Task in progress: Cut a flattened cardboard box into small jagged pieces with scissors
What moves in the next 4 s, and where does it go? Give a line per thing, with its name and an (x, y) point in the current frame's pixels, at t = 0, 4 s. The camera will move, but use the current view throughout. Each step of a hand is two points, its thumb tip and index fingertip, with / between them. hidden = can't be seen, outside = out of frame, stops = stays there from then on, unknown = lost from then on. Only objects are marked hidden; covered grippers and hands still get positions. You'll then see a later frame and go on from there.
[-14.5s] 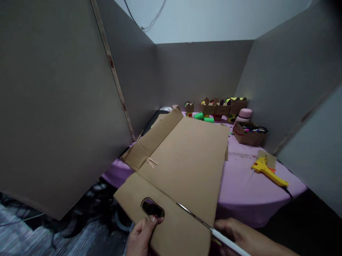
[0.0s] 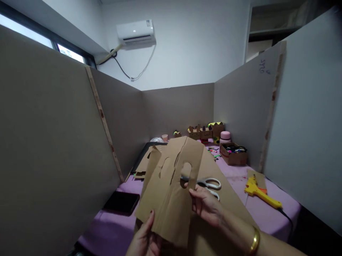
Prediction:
cardboard flap with handle hole: (171, 188) (163, 148)
right hand: (189, 190)/(186, 188) (210, 192)/(206, 184)

